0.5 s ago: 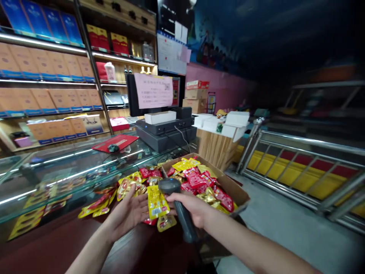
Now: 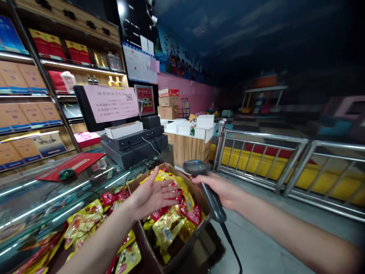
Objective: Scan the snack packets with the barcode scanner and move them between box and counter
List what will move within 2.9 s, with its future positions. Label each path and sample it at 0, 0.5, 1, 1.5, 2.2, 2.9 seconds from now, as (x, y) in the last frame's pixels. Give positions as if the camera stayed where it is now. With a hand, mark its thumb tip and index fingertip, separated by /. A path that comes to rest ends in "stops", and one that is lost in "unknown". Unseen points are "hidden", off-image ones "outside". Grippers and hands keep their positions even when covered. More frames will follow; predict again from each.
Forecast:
black handheld barcode scanner: (205, 186) (176, 200) (131, 225) (89, 248) (73, 268) outside
yellow snack packet: hidden hidden outside (64, 270) (48, 260) (41, 257)
left hand: (157, 168)/(177, 182) (112, 186)/(134, 195) outside/(49, 264) (31, 272)/(69, 267) (52, 259)/(58, 252) (41, 259)/(48, 251)
right hand: (191, 181)/(191, 179) (164, 196)/(164, 193) unknown

